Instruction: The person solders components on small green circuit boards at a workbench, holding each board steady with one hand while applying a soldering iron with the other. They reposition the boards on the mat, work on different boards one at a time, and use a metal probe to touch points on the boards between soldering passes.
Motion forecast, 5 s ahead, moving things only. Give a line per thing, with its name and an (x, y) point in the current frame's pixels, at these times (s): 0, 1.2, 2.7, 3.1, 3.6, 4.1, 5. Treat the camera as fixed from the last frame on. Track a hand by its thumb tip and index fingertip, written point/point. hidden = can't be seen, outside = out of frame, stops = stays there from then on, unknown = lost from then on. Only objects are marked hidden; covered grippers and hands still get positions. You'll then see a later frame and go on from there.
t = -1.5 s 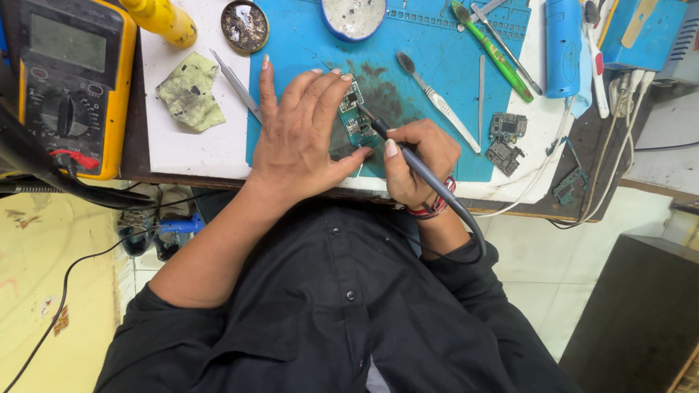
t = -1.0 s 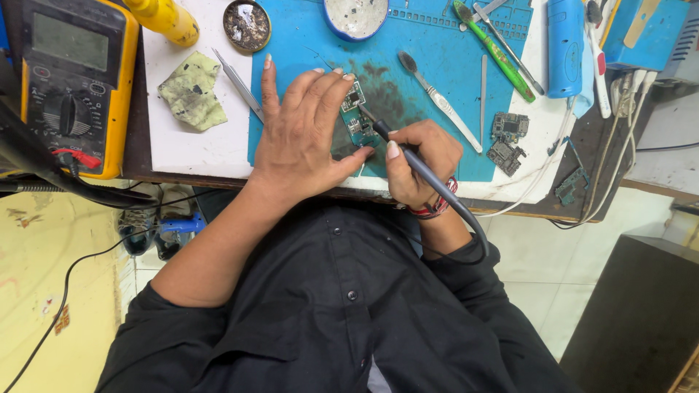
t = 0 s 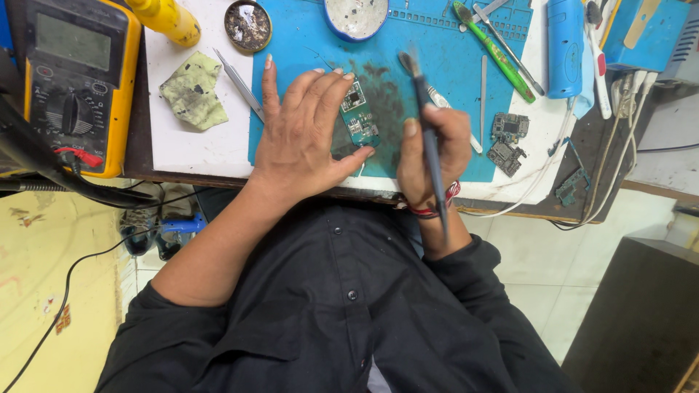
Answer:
grey soldering iron: (429, 142) (465, 139) (417, 153) stops
right hand: (412, 122)/(429, 109) (458, 141)/(475, 108) (394, 130)/(400, 132) stops

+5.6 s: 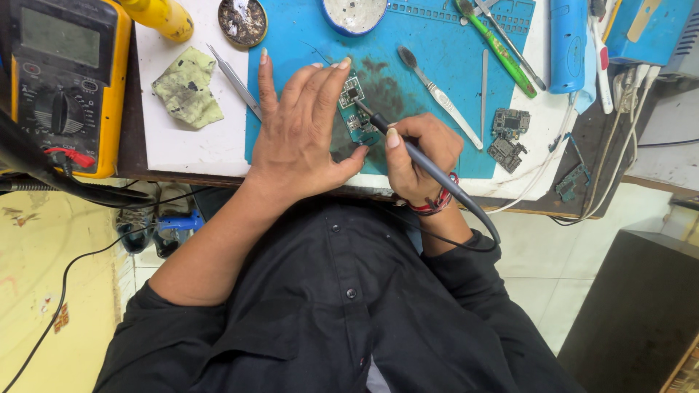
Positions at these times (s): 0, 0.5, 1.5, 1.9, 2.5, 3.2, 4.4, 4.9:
left hand: (365, 150)/(340, 59) (365, 151)/(339, 59) (364, 151)/(339, 59) (368, 150)/(336, 61) (350, 134)/(347, 70) stops

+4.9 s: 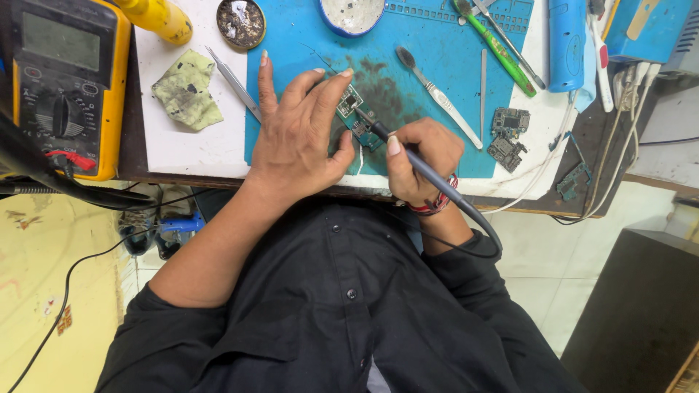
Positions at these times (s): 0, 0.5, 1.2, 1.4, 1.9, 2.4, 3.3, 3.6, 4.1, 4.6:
grey soldering iron: (417, 162) (416, 162) (416, 160) (425, 144) (412, 157) (409, 156) (412, 157) (420, 161) (474, 174) (512, 154)
long green circuit board: (355, 112) (355, 113) (356, 113) (361, 109) (361, 108) (362, 107) (361, 107) (362, 105) (350, 92) (348, 92)
left hand: (349, 134)/(346, 71) (349, 134)/(345, 71) (350, 134)/(344, 71) (351, 127)/(334, 70) (350, 127)/(340, 76) (350, 125)/(343, 75) (349, 125)/(343, 76) (350, 121)/(342, 73) (348, 101)/(337, 47) (348, 91)/(332, 31)
right hand: (394, 136)/(400, 139) (393, 134)/(400, 137) (394, 136)/(399, 138) (404, 122)/(421, 109) (390, 133)/(396, 132) (387, 132)/(393, 133) (390, 131)/(395, 136) (394, 129)/(399, 136) (473, 131)/(498, 117) (483, 123)/(541, 107)

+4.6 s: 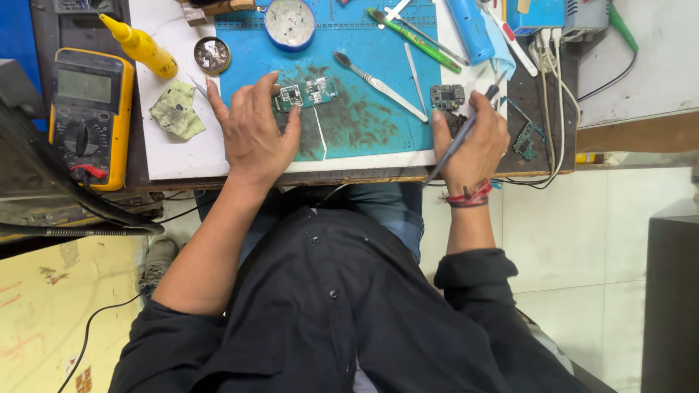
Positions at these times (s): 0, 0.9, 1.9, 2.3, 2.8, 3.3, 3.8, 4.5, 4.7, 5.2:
grey soldering iron: (464, 129) (368, 104) (395, 118) (389, 130) (386, 155) stops
long green circuit board: (304, 95) (286, 66) stops
small dark circuit board with chips: (447, 97) (317, 100) (313, 118) (311, 108) stops
left hand: (305, 96)/(279, 49) (312, 116)/(304, 71) (304, 119)/(300, 96) (318, 131)/(298, 83) (314, 132)/(301, 87) stops
right hand: (432, 109)/(474, 83) (346, 102)/(349, 69) (372, 103)/(380, 86) (365, 116)/(374, 108) (365, 140)/(371, 137) stops

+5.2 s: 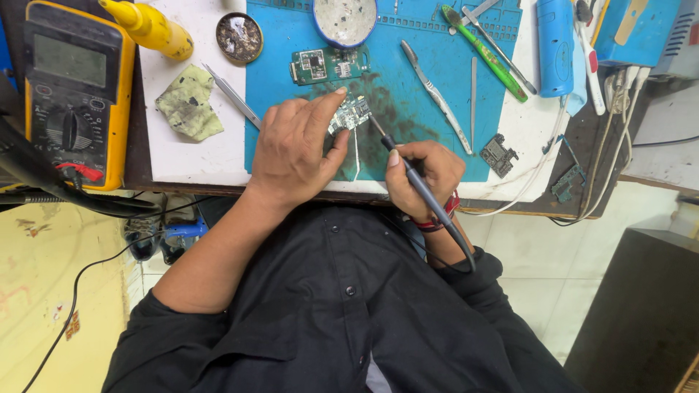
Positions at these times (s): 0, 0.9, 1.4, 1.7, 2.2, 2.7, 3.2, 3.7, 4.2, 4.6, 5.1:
right hand: (393, 153)/(400, 151) (389, 156)/(394, 153) (390, 156)/(395, 153) (390, 155)/(395, 153) (396, 145)/(408, 137) (392, 146)/(397, 144) (386, 147)/(393, 147) (386, 146)/(392, 147) (393, 149)/(397, 152) (394, 150)/(399, 153) (385, 152)/(390, 154)

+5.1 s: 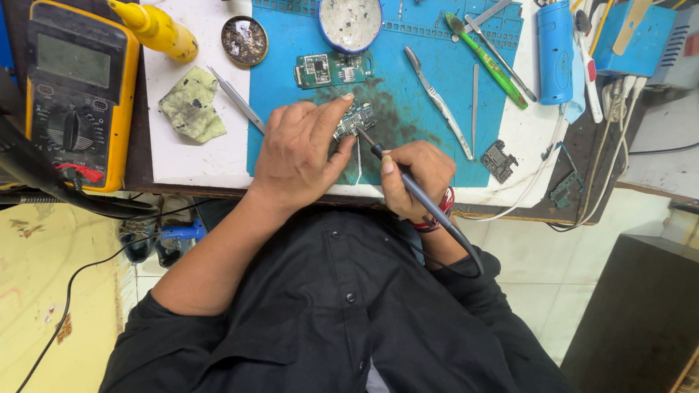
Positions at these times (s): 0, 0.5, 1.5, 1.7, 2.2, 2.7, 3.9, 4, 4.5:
grey soldering iron: (412, 184) (411, 185) (409, 185) (410, 185) (409, 184) (418, 167) (406, 181) stops
left hand: (350, 142)/(348, 94) (347, 143)/(351, 95) (347, 142)/(350, 95) (347, 142)/(350, 96) (346, 141)/(352, 97) (342, 146)/(345, 117) stops

